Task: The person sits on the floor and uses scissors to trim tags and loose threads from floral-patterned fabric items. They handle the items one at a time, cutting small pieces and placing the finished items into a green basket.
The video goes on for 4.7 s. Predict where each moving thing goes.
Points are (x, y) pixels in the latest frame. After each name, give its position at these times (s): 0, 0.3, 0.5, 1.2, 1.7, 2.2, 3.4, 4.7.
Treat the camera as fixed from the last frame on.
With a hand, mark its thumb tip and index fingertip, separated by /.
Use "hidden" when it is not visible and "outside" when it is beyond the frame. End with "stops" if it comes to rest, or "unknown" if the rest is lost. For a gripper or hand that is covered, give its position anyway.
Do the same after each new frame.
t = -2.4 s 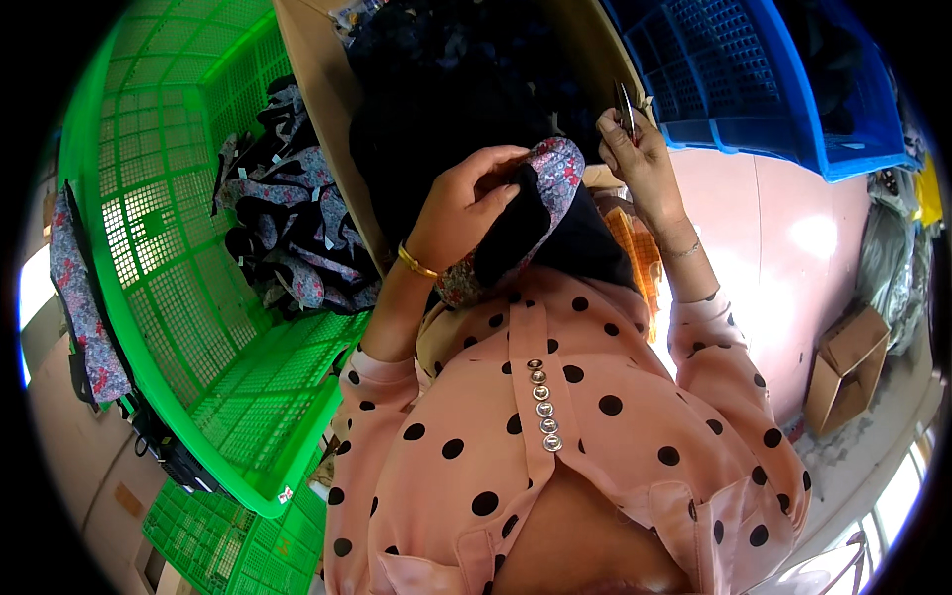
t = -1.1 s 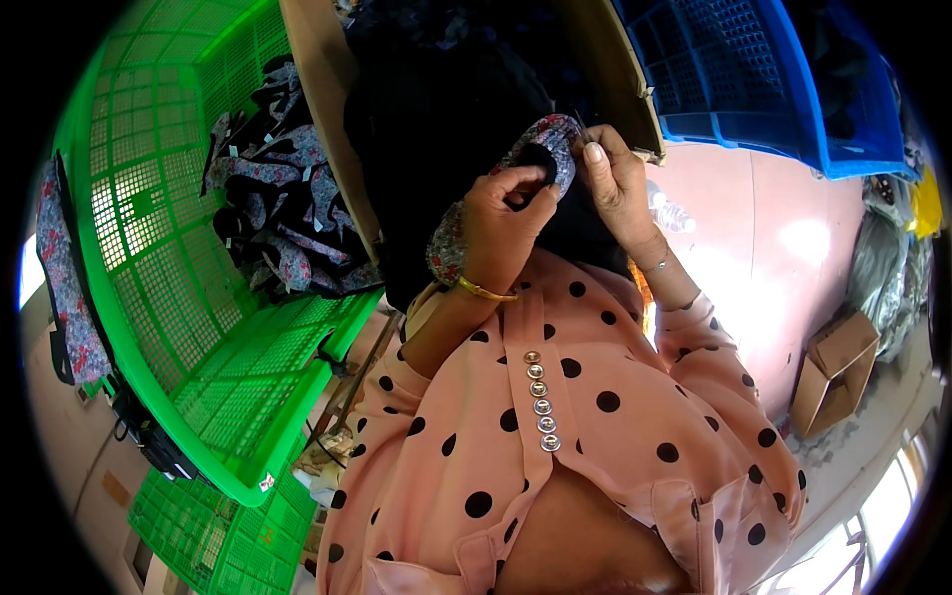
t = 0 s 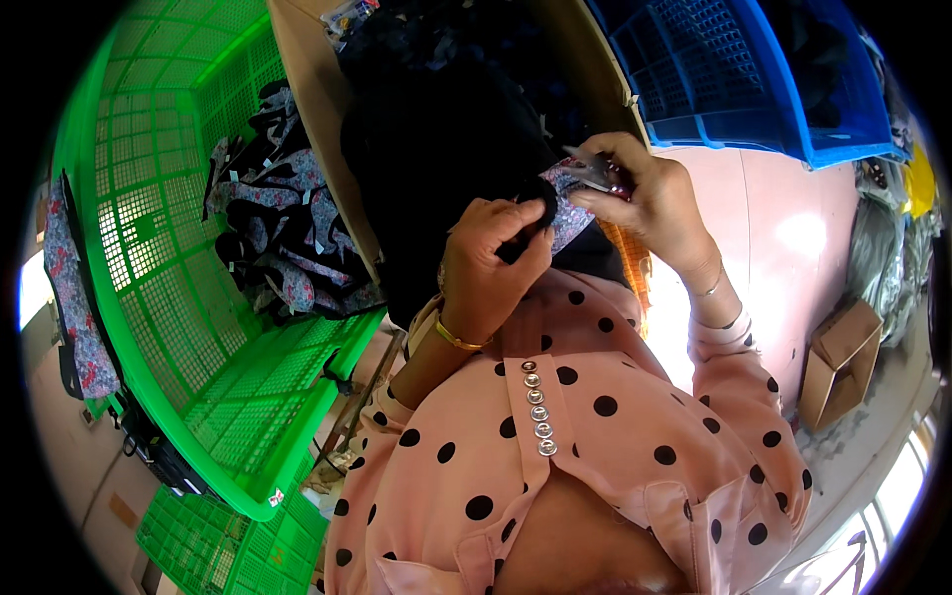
small metal thread snips: (598, 174) (650, 137) (676, 135) (531, 252) (501, 258) (495, 214) (559, 156) (514, 157)
floral slipper with black lining: (533, 217) (542, 233) (564, 274) (505, 305) (490, 304) (466, 252) (491, 200) (485, 200)
left hand: (545, 238)/(541, 208) (552, 255)/(552, 225) (553, 290)/(560, 259) (503, 348)/(503, 273) (499, 357)/(504, 313) (456, 247)/(445, 226) (421, 189)/(417, 167) (476, 139)/(467, 142)
right hand: (581, 196)/(595, 158) (626, 156)/(627, 147) (651, 134)/(636, 134) (511, 301)/(515, 274) (528, 343)/(502, 284) (488, 242)/(496, 218) (548, 172)/(565, 159) (507, 175)/(539, 170)

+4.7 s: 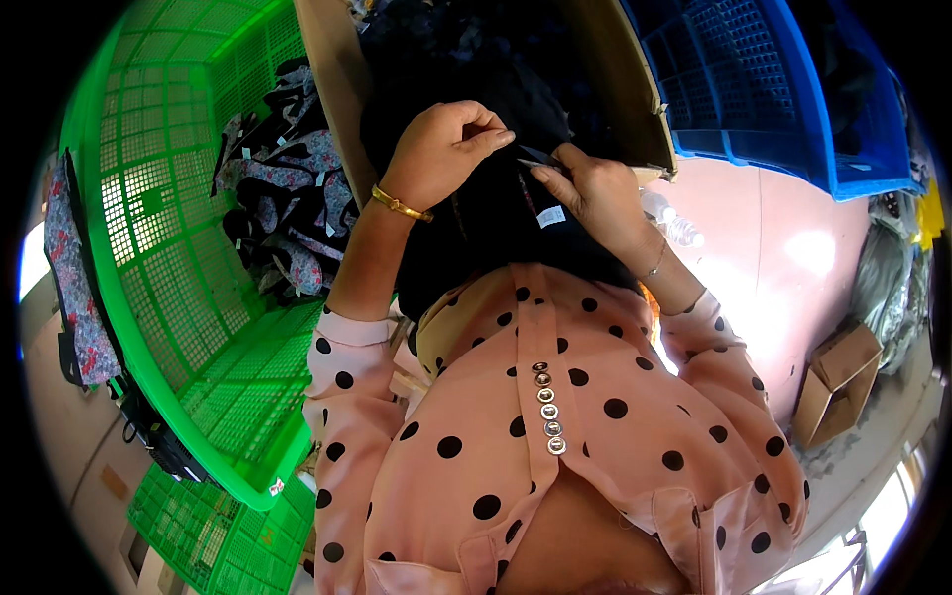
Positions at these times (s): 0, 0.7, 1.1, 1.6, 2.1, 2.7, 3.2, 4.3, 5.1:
small metal thread snips: (541, 159) (529, 109) (578, 91) (597, 68) (630, 52) (549, 147) (548, 166) (581, 178) (597, 251)
floral slipper with black lining: (509, 201) (503, 194) (523, 192) (530, 174) (554, 158) (470, 145) (480, 149) (518, 205) (566, 286)
left hand: (504, 138)/(494, 140) (409, 102)/(393, 71) (413, 178)/(397, 177) (509, 209)/(482, 154) (413, 136)/(441, 125) (445, 138)/(427, 168) (466, 141)/(450, 166) (536, 269)/(511, 235) (564, 300)/(556, 271)
right hand: (533, 177)/(564, 174) (516, 118)/(537, 123) (552, 121)/(574, 125) (570, 94)/(597, 113) (612, 56)/(615, 83) (543, 151)/(542, 118) (526, 181)/(532, 156) (561, 195)/(553, 154) (569, 277)/(554, 268)

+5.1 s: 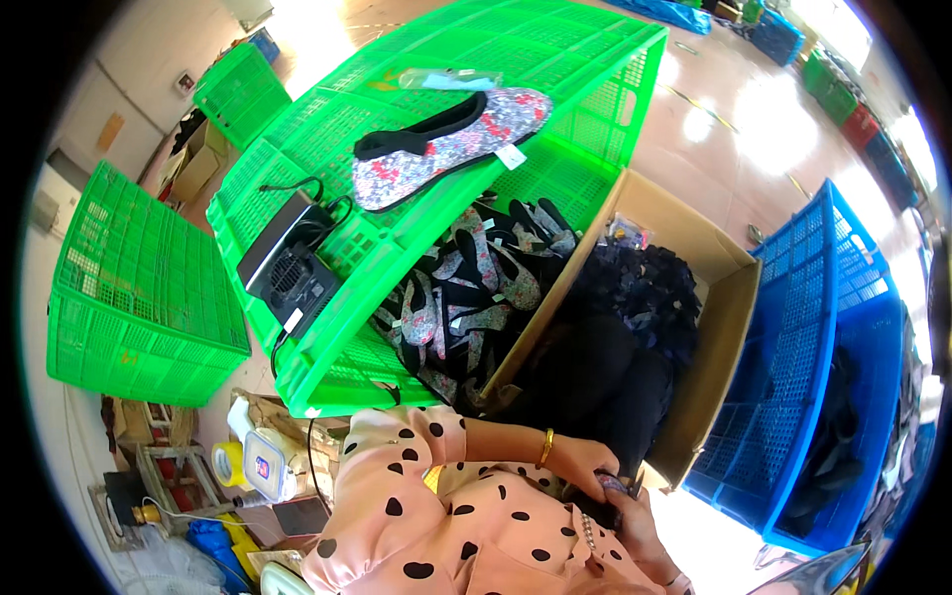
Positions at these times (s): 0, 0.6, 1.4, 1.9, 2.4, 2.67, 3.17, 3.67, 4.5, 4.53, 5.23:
small metal thread snips: (632, 489) (645, 417) (636, 427) (642, 440) (649, 410) (654, 400) (834, 447) (670, 390) (667, 394) (666, 393) (657, 439)
floral slipper with black lining: (601, 495) (621, 432) (619, 437) (621, 437) (624, 428) (629, 421) (843, 401) hidden hidden hidden hidden
floral slipper with black lining: hidden hidden hidden hidden hidden hidden hidden (480, 315) (490, 281) (492, 275) (581, 435)
left hand: (597, 500)/(599, 485) (622, 420)/(627, 406) (619, 408)/(626, 401) (617, 418)/(631, 406) (623, 407)/(640, 394) (632, 376)/(641, 373) (560, 291)/(559, 287) (490, 341)/(472, 312) (482, 297)/(475, 276) (487, 292)/(480, 271) (603, 431)/(609, 418)
right hand: (609, 492)/(602, 482) (629, 423)/(632, 433) (621, 441)/(641, 427) (625, 455)/(644, 432) (646, 417)/(662, 415) (650, 406)/(664, 406) (845, 449)/(835, 431) (680, 392)/(655, 395) (662, 395)/(644, 402) (659, 395)/(643, 403) (640, 432)/(648, 417)

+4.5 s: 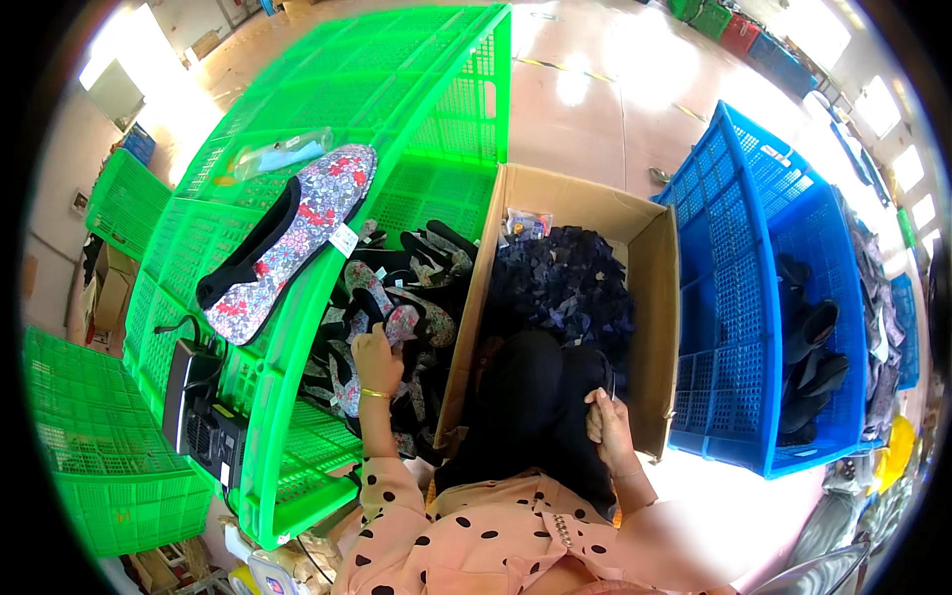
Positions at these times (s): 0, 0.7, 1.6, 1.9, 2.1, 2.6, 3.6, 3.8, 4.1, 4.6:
small metal thread snips: (610, 385) (615, 437) (622, 427) (638, 418) (641, 419) (649, 422) (637, 428) (634, 429) (620, 428) hidden
floral slipper with black lining: (396, 329) (539, 459) (536, 457) (547, 452) (547, 459) (544, 463) hidden hidden hidden hidden
left hand: (397, 347)/(383, 329) (559, 447)/(561, 430) (562, 440)/(565, 424) (575, 426)/(585, 412) (583, 432)/(597, 419) (605, 437)/(595, 434) (607, 410)/(600, 405) (585, 402)/(594, 377) (589, 466)/(592, 452) (577, 464)/(581, 453)
right hand: (603, 390)/(590, 402) (595, 437)/(598, 420) (606, 434)/(603, 439) (619, 424)/(617, 435) (623, 421)/(621, 436) (644, 431)/(632, 439) (618, 440)/(612, 457) (641, 434)/(620, 450) (621, 440)/(607, 444) (588, 451)/(599, 443)

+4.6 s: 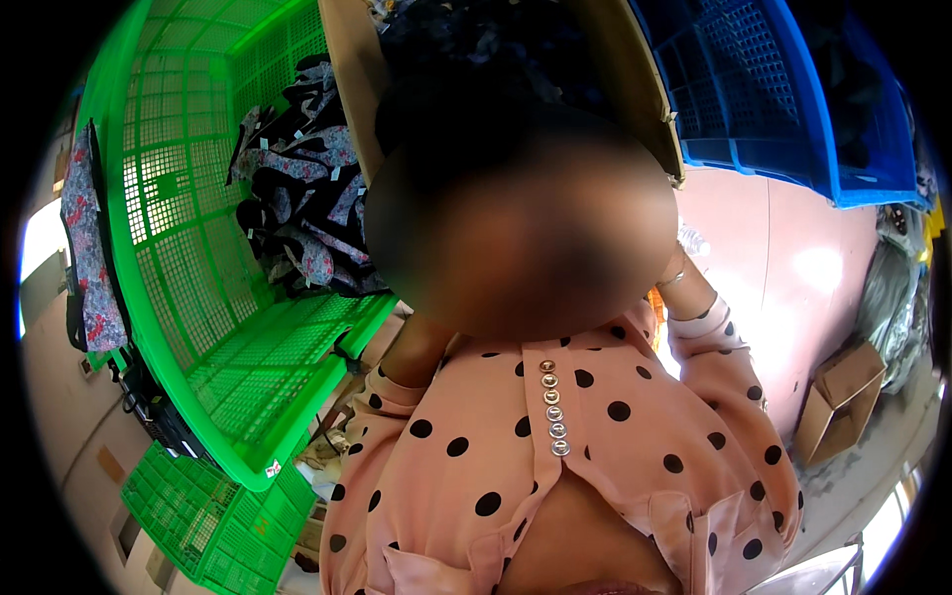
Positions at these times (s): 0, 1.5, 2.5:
small metal thread snips: hidden (593, 204) (649, 139)
floral slipper with black lining: hidden (546, 259) (565, 278)
left hand: (534, 218)/(535, 199) (541, 241)/(555, 219) (567, 260)/(573, 246)
right hand: (540, 194)/(554, 175) (587, 235)/(616, 207) (630, 178)/(636, 174)

